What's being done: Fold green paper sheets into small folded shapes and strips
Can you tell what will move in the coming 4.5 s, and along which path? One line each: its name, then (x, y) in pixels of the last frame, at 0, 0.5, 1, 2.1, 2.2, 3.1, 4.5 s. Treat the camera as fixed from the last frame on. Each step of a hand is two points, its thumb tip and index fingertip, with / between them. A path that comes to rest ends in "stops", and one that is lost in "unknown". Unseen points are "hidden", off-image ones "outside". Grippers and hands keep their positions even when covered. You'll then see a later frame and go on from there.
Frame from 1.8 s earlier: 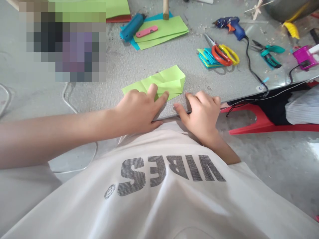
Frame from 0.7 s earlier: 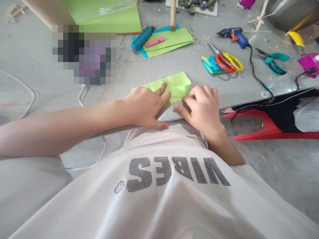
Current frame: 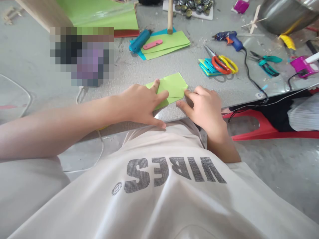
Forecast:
partly folded green paper: (168, 89) (170, 90) (169, 90) (169, 91) (172, 100) (170, 103) (164, 89)
left hand: (166, 128)/(164, 99) (166, 127)/(159, 99) (161, 125)/(162, 101) (163, 89)/(159, 84) (162, 85)/(155, 86) (162, 114)/(168, 112) unknown

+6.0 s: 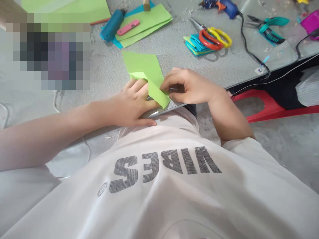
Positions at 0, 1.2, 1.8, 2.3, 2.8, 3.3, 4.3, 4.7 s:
partly folded green paper: (148, 76) (147, 76) (147, 77) (149, 80) (149, 80) (150, 78) (156, 82) (150, 80)
left hand: (157, 124)/(160, 106) (156, 123)/(162, 104) (148, 96)/(146, 90) (158, 99)/(160, 101) (153, 88)/(156, 88) (152, 82)/(151, 84) (147, 85)/(155, 86) (151, 88)/(166, 85)
right hand: (168, 100)/(163, 98) (169, 102)/(165, 99) (168, 105)/(165, 98) (169, 103)/(165, 98) (169, 100)/(169, 100) (165, 98)/(170, 96) (169, 96)/(165, 97) (168, 97)/(164, 96)

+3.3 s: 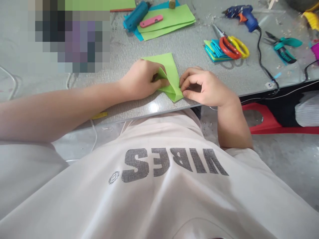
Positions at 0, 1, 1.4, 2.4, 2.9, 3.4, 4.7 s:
partly folded green paper: (166, 75) (170, 79) (166, 77) (165, 74) (165, 71) (161, 68) (164, 72)
left hand: (167, 80)/(164, 81) (161, 81)/(168, 84) (165, 85)/(179, 84) (161, 91)/(179, 90) (161, 87)/(176, 87) (165, 89)/(163, 95) (157, 86)/(158, 86)
right hand: (177, 97)/(182, 95) (181, 96)/(177, 96) (180, 96)/(176, 95) (173, 93)/(179, 93) (177, 91)/(178, 91) (184, 95)/(176, 92) (178, 90)/(173, 93)

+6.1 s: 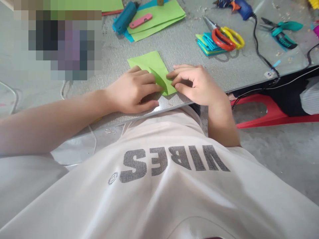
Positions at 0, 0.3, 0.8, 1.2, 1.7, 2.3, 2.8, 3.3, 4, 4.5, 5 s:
left hand: (159, 101)/(162, 94) (154, 87)/(156, 91) (154, 82)/(154, 87) (152, 91)/(142, 97) (159, 121)/(160, 96) (158, 117)/(161, 91) (153, 124)/(151, 104) (156, 124)/(163, 92) (160, 115)/(162, 80) (161, 109)/(161, 77) (163, 99)/(161, 73)
right hand: (172, 89)/(168, 92) (171, 94)/(167, 91) (168, 95)/(167, 89) (168, 95)/(166, 90) (168, 95)/(167, 90) (170, 88)/(157, 79) (170, 88)/(170, 87) (172, 87)/(170, 85) (175, 89)/(170, 85) (171, 91)/(168, 87) (170, 91)/(163, 86)

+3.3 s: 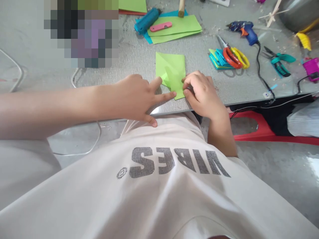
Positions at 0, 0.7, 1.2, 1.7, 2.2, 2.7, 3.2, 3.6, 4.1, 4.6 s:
partly folded green paper: (172, 73) (172, 72) (172, 72) (173, 73) (174, 72) (174, 72) (174, 72) (173, 74) (179, 83) (174, 92)
left hand: (160, 125)/(171, 95) (166, 116)/(172, 84) (169, 111)/(171, 81) (172, 102)/(172, 77) (173, 83)/(168, 77) (176, 99)/(170, 80) (175, 100)/(165, 76) (172, 100)/(161, 75) (169, 102)/(172, 91) (148, 92)/(164, 98)
right hand: (181, 91)/(179, 90) (183, 94)/(179, 90) (179, 95)/(177, 91) (179, 95)/(172, 89) (176, 94)/(172, 89) (174, 97)/(173, 89) (188, 103)/(179, 100) (175, 109)/(174, 94) (165, 113)/(168, 111) (183, 98)/(187, 74)

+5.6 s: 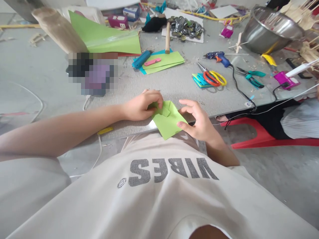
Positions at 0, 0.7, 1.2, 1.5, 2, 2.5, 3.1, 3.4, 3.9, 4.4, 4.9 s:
partly folded green paper: (168, 118) (173, 117) (173, 109) (172, 107) (173, 109) (170, 107) (168, 106) (169, 107) (169, 107) (166, 106) (166, 106)
left hand: (154, 111)/(157, 111) (160, 119)/(162, 108) (164, 117)/(164, 103) (162, 116)/(162, 102) (161, 116)/(162, 101) (160, 116)/(165, 103) (159, 116)/(164, 90) (158, 116)/(165, 98) (159, 115)/(165, 96) (161, 117)/(169, 99) (161, 116)/(168, 98)
right hand: (174, 126)/(174, 104) (183, 115)/(176, 117) (180, 108)/(176, 109) (172, 107)/(176, 106) (175, 101)/(177, 104) (168, 102)/(178, 101) (166, 101)/(174, 98) (165, 101)/(171, 97) (168, 104)/(167, 107) (165, 119)/(174, 115) (160, 127)/(163, 115)

